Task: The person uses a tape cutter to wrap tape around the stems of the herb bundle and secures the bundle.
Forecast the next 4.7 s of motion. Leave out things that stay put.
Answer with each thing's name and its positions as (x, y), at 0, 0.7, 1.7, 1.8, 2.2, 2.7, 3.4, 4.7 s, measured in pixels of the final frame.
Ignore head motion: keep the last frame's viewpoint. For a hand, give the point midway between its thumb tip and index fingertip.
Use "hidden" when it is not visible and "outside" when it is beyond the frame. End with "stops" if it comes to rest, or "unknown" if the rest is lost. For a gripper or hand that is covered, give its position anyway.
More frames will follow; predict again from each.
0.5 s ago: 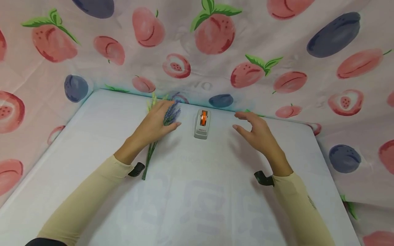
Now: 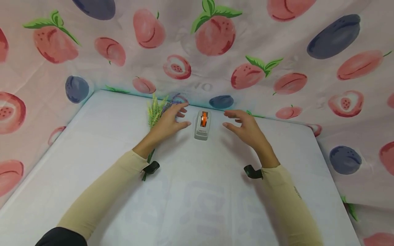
left hand: (191, 114) (200, 115) (206, 118) stops
right hand: (225, 119) (215, 115) (203, 114) (203, 114) (203, 116) (204, 117) (206, 123) (207, 118)

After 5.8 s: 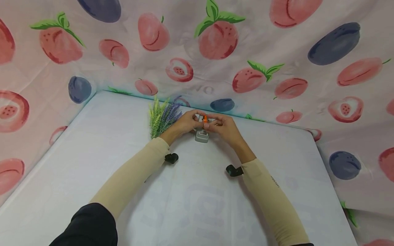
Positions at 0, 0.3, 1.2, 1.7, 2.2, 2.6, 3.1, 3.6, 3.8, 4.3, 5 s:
right hand: (207, 120) (206, 123) (207, 128) (207, 130) (205, 132) (205, 132) (205, 133) (205, 134) (205, 134) (204, 136) (204, 140)

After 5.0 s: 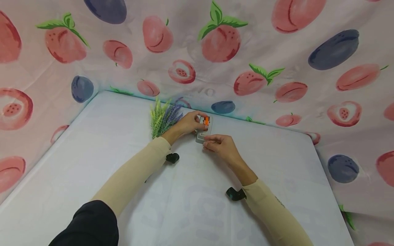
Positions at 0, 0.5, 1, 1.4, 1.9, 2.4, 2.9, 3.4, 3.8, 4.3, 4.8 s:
right hand: (205, 141) (206, 142) (204, 148) (203, 151) (202, 153) (202, 157) (201, 161) (201, 165) (200, 169) (199, 172) (199, 176)

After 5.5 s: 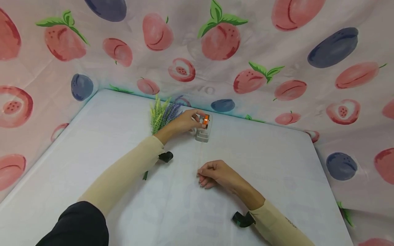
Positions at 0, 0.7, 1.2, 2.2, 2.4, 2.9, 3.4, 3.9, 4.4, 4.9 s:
bundle of purple and yellow-green herb sprigs: (159, 124) (159, 124) (159, 124) (159, 124) (159, 124) (165, 131) (165, 130) (167, 130) (171, 130) (172, 129)
left hand: (207, 121) (188, 122) (169, 126) (156, 145) (159, 150) (160, 152) (159, 149) (158, 141) (156, 145) (157, 145)

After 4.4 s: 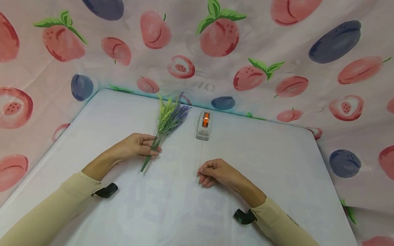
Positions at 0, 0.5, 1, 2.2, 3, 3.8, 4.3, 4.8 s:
bundle of purple and yellow-green herb sprigs: (166, 128) (166, 127) (169, 124) (194, 127) (216, 141) (223, 152) (224, 157) (224, 157)
left hand: (156, 144) (157, 144) (158, 145) (176, 148) (193, 157) (196, 161) stops

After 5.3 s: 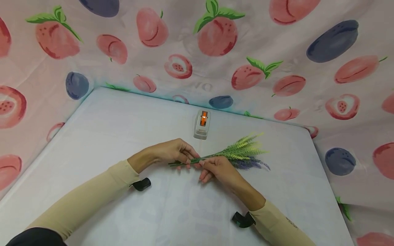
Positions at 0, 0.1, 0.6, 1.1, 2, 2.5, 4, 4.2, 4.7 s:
right hand: (199, 165) (200, 164) (204, 159) (203, 159) (205, 156) (211, 158) (210, 156) (208, 157) (212, 155)

